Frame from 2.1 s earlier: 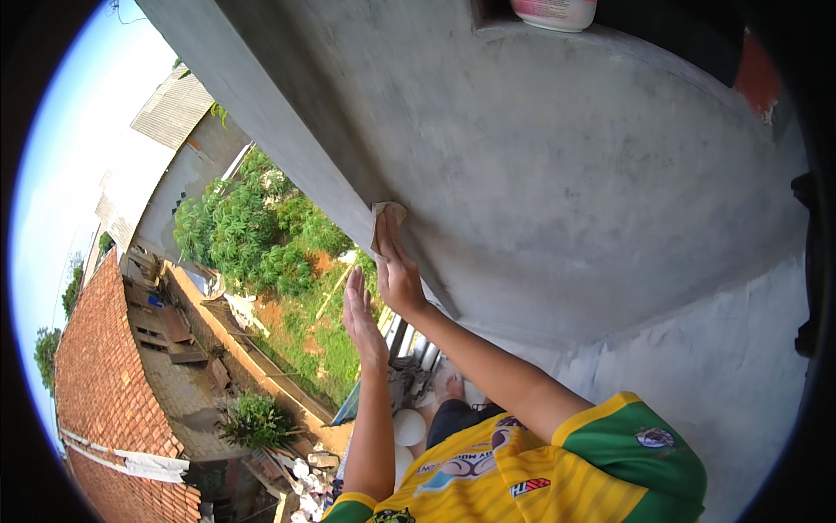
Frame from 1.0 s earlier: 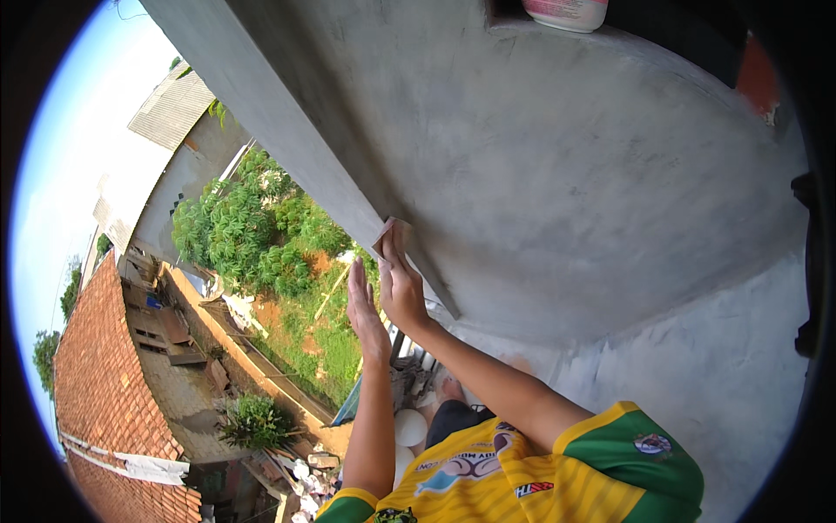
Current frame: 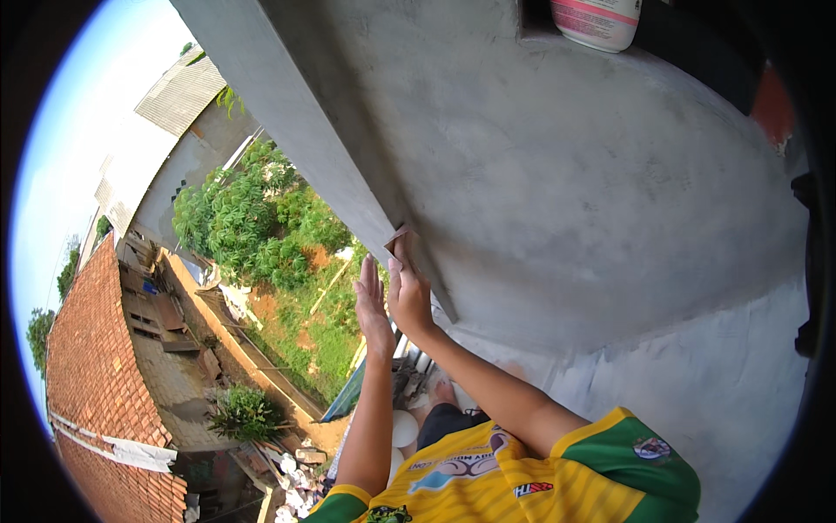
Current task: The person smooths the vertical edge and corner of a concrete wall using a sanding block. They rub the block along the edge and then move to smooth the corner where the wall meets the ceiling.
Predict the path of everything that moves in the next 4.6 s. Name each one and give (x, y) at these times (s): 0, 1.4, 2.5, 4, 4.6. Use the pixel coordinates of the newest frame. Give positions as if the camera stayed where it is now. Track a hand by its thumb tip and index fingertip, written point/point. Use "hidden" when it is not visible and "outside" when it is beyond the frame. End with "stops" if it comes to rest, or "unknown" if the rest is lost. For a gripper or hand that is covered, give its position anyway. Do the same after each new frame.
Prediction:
folded sandpaper pad: (398, 241) (376, 249) (390, 217) (407, 269) (415, 282)
left hand: (353, 282)/(368, 257) (390, 251)/(369, 240) (428, 226)/(394, 209) (422, 271)/(418, 267) (414, 277)/(409, 272)
right hand: (393, 255)/(403, 224) (449, 261)/(446, 250) (443, 221)/(436, 194) (411, 209)/(415, 157) (399, 217)/(400, 169)

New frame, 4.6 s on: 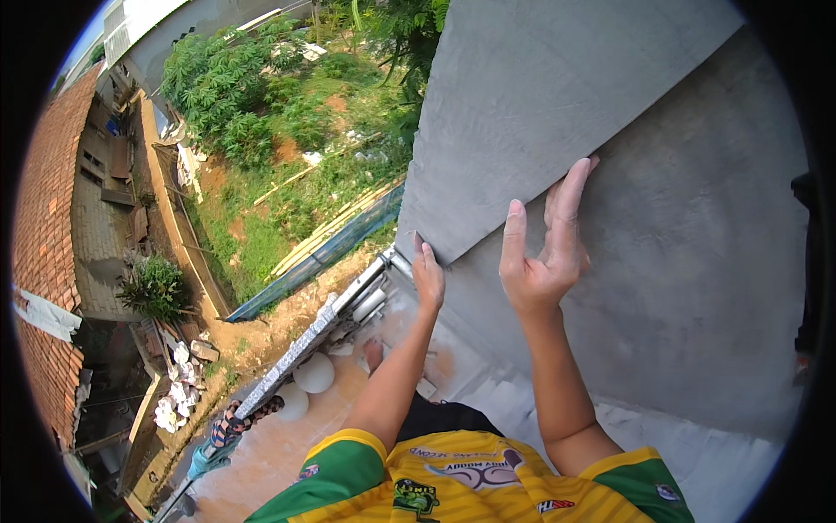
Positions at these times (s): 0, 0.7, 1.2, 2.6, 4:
folded sandpaper pad: (418, 243) (414, 249) (405, 251) (432, 268) (441, 259)
left hand: (422, 239)/(414, 229) (409, 231)/(425, 235) (393, 238)/(407, 239) (408, 298)/(411, 292) (521, 199)/(489, 97)
right hand: (521, 202)/(576, 158) (516, 360)/(512, 344) (477, 355)/(477, 336) (421, 275)/(421, 275) (437, 266)/(434, 262)

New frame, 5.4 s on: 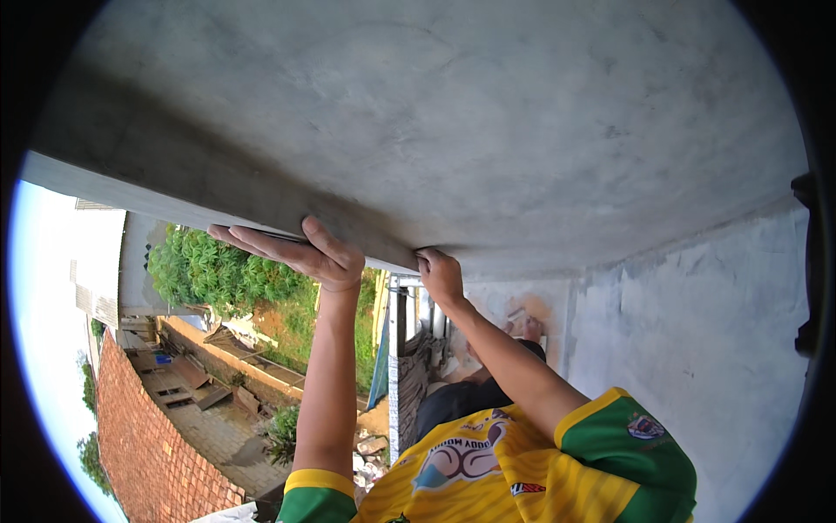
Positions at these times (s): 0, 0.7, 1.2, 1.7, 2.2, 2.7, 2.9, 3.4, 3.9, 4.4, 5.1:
folded sandpaper pad: (425, 255) (424, 256) (414, 250) (416, 254) (412, 252) (395, 241) (396, 242) (399, 246) (391, 251) (422, 259) (424, 267)
right hand: (421, 256)/(419, 253) (421, 256)/(421, 252) (415, 255)/(413, 248) (414, 255)/(415, 247) (412, 257)/(409, 247) (402, 256)/(399, 243) (404, 254)/(400, 245) (399, 257)/(396, 244) (395, 280)/(389, 248) (422, 273)/(416, 254) (429, 278)/(426, 277)

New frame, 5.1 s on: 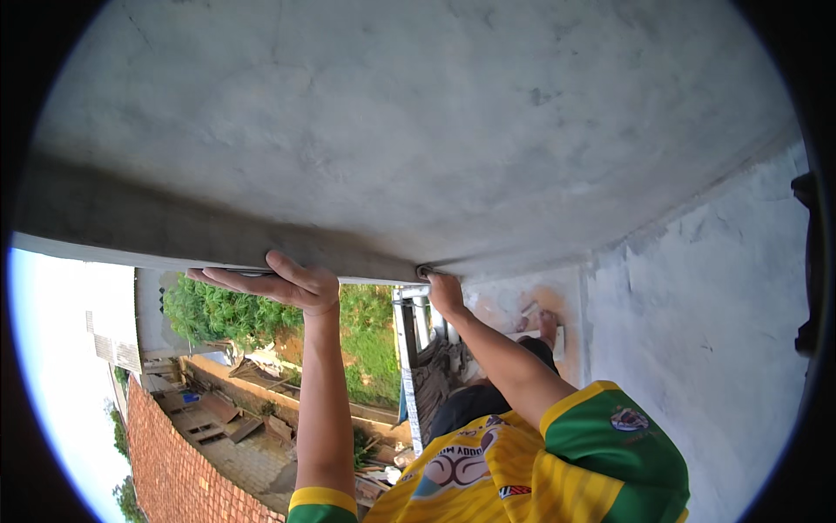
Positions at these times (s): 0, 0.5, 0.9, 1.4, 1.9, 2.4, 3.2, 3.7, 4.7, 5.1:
folded sandpaper pad: (425, 272) (424, 269) (423, 267) (419, 267) (432, 267) (425, 265) (422, 265) (418, 268) (417, 265) (410, 263)
left hand: (266, 252)/(201, 268) (267, 247)/(199, 261) (314, 247)/(249, 267) (329, 248)/(261, 270) (332, 249)/(261, 271) (331, 249)/(259, 271) (331, 249)/(261, 271) (330, 249)/(259, 270) (323, 247)/(253, 273) (323, 248)/(253, 274)
right hand: (431, 282)/(427, 281) (428, 278)/(422, 271) (428, 275)/(425, 272) (428, 276)/(423, 271) (431, 271)/(426, 266) (431, 277)/(422, 271) (429, 278)/(418, 267) (425, 279)/(418, 272) (425, 279)/(413, 265) (422, 278)/(409, 261)

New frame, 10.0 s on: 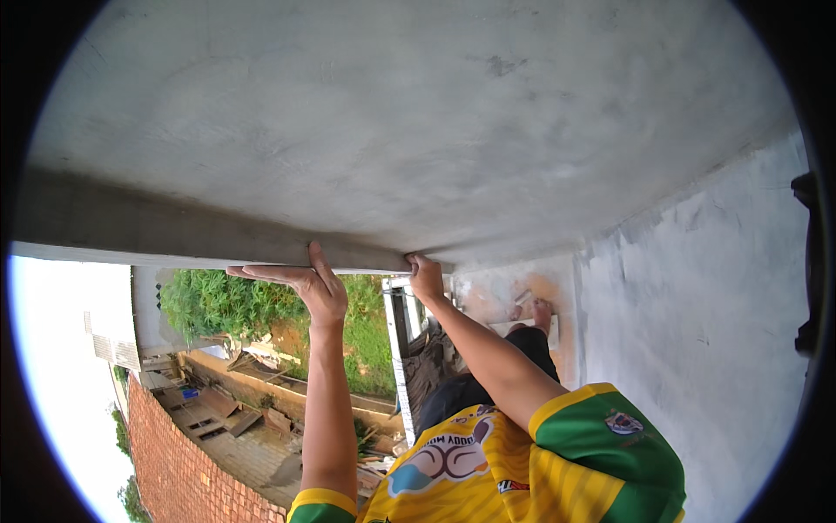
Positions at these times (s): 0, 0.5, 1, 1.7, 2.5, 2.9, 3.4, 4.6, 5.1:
folded sandpaper pad: (413, 259) (413, 254) (416, 254) (408, 254) (407, 251) (404, 251) (399, 255) (357, 241) (336, 233)
left hand: (310, 245)/(243, 270) (343, 250)/(265, 263) (355, 247)/(273, 267) (359, 254)/(279, 265) (358, 253)/(281, 263) unknown
right hand: (412, 260)/(406, 254) (412, 255)/(410, 254) (417, 256)/(416, 254) (409, 261)/(405, 254) (405, 254)/(403, 249) (403, 254)/(400, 248) (397, 255)/(395, 249) (354, 245)/(353, 236) (340, 242)/(339, 234)

